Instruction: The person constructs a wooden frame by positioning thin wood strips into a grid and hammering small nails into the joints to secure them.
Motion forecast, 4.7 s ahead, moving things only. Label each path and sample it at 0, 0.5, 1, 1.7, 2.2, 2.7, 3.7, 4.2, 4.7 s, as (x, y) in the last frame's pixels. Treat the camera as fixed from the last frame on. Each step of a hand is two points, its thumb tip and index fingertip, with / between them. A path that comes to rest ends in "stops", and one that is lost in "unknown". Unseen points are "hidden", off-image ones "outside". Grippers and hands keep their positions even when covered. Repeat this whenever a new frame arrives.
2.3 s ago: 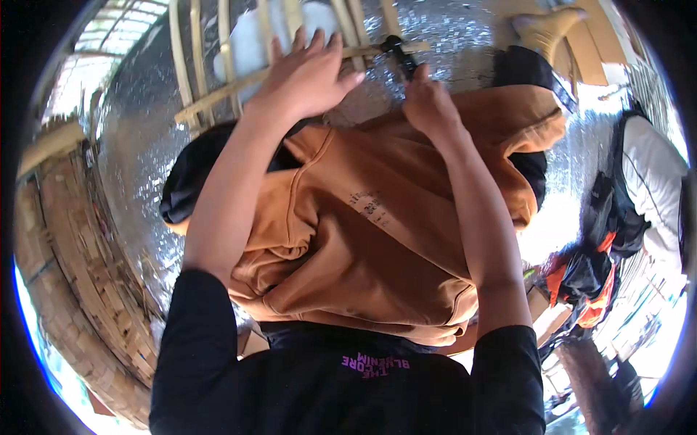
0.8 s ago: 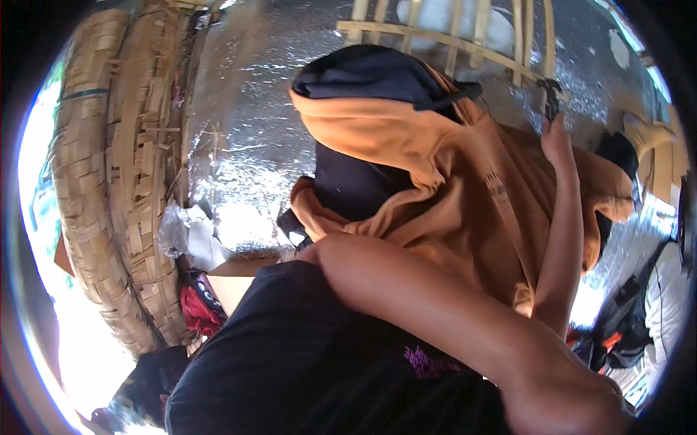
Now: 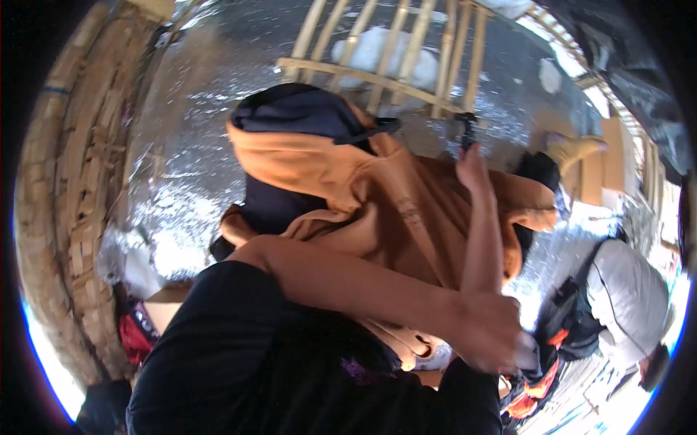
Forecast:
black claw hammer: (468, 134) (466, 135) (462, 134) (455, 137) (456, 136) (451, 138) (454, 143) stops
left hand: (500, 366)/(500, 355) outside outside/(371, 412) (396, 388)/(389, 346) outside outside (425, 130)/(432, 94) (434, 123)/(429, 86) (426, 125)/(436, 91)
right hand: (460, 147)/(471, 145) (458, 149)/(475, 143) (455, 146)/(468, 145) (452, 151)/(463, 144) (451, 148)/(461, 139) (450, 151)/(462, 143) (449, 160)/(462, 152) stops

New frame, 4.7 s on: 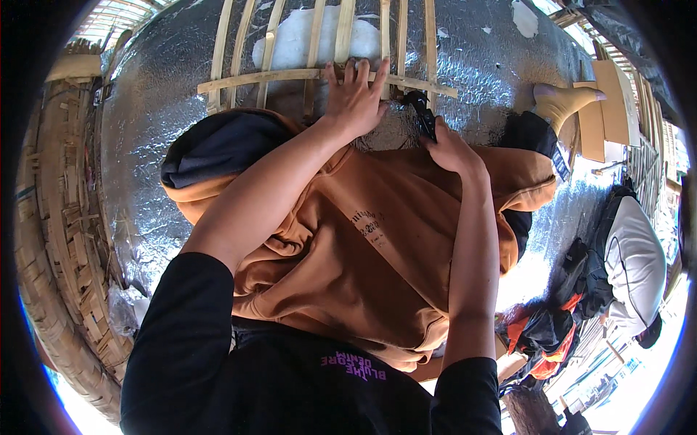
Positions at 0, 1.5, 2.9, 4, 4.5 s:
black claw hammer: (425, 116) (487, 83) (423, 101) (458, 78) (430, 100)
right hand: (422, 135)/(434, 126) (460, 95)/(469, 102) (419, 116)/(433, 105) (440, 94)/(453, 93) (428, 111)/(441, 106)

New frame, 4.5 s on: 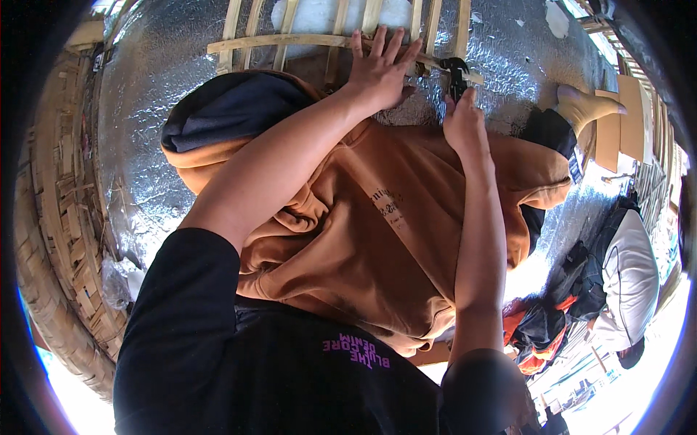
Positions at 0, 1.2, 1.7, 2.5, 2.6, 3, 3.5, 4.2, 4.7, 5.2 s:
black claw hammer: (457, 83) (476, 76) (487, 75) (505, 55) (492, 60) (466, 72) (491, 51) (478, 62) (475, 72) (477, 62)
left hand: (405, 83)/(418, 42) (414, 84)/(423, 41) (409, 77)/(416, 38) (413, 84)/(405, 32) (419, 88)/(413, 35) (418, 86)/(409, 33) (418, 82)/(407, 30) (414, 86)/(405, 30) (416, 83)/(405, 29) (416, 76)/(407, 25)
right hand: (455, 94)/(469, 91) (467, 92)/(480, 91) (472, 87)/(481, 91) (486, 68)/(489, 71) (481, 77)/(488, 84) (477, 74)/(483, 83) (485, 63)/(487, 53) (468, 66)/(478, 56) (474, 86)/(484, 76) (468, 74)/(476, 61)

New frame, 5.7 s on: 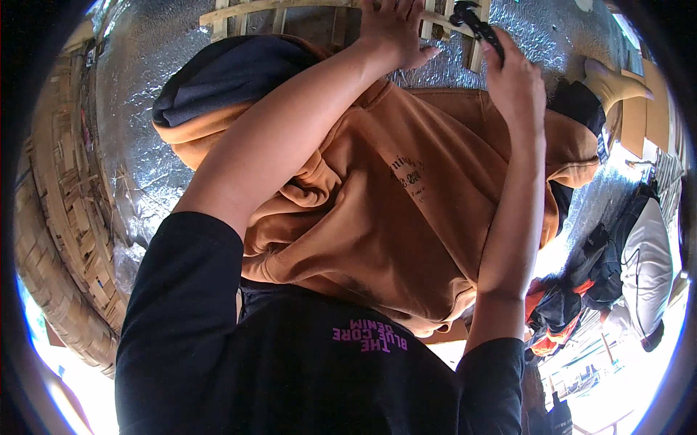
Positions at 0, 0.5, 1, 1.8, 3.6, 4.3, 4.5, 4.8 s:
black claw hammer: (484, 33) (501, 22) (487, 31) (515, 25) (516, 38) (520, 38) (485, 49) (515, 37)
right hand: (485, 42)/(491, 31) (489, 29)/(499, 18) (492, 45)/(500, 35) (516, 30)/(514, 20) (503, 43)/(508, 25) (501, 50)/(516, 46) (482, 59)/(499, 48) (492, 45)/(506, 47)

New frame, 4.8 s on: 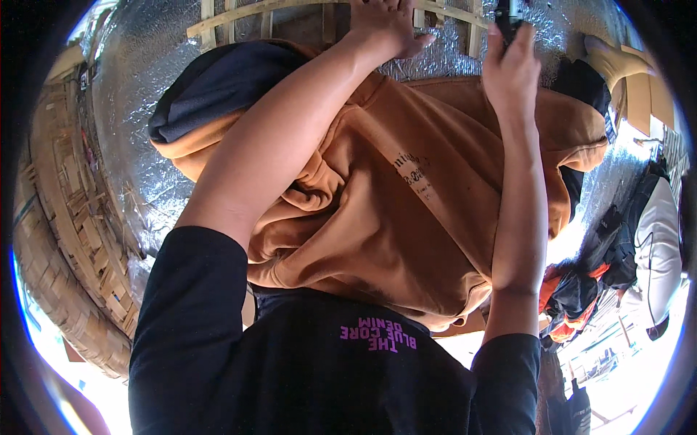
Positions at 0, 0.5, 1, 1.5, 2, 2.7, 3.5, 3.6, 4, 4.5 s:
black claw hammer: (509, 16) (474, 25) (522, 16) (494, 23) (487, 23) (475, 25) (497, 15) (458, 24) (469, 22) (508, 13)
right hand: (486, 26)/(501, 28) (473, 31)/(490, 27) (492, 14)/(509, 15) (480, 30)/(496, 29) (477, 31)/(493, 29) (468, 42)/(485, 34) (479, 25)/(493, 26) (463, 34)/(477, 31) (470, 29)/(483, 21) (491, 26)/(506, 22)

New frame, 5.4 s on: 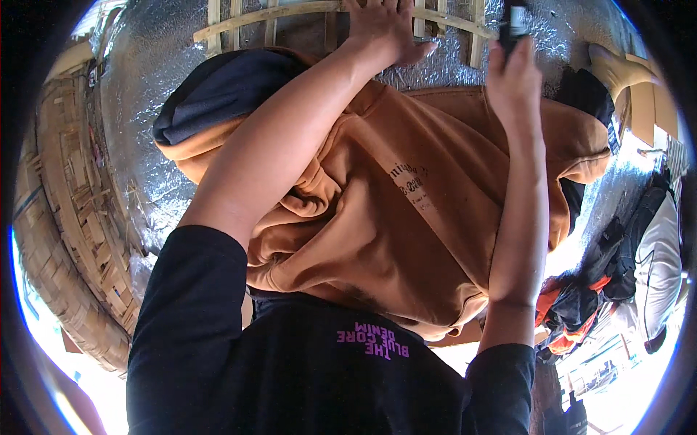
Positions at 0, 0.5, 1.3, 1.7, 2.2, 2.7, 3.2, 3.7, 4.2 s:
black claw hammer: (512, 25) (476, 34) (503, 24) (509, 29) (472, 37) (482, 29) (475, 13) (465, 21) (499, 11)
right hand: (493, 42)/(506, 43) (476, 46)/(491, 41) (490, 34)/(503, 39) (493, 41)/(504, 42) (473, 44)/(488, 46) (477, 42)/(487, 38) (478, 28)/(481, 33) (469, 29)/(480, 35) (490, 30)/(493, 31)

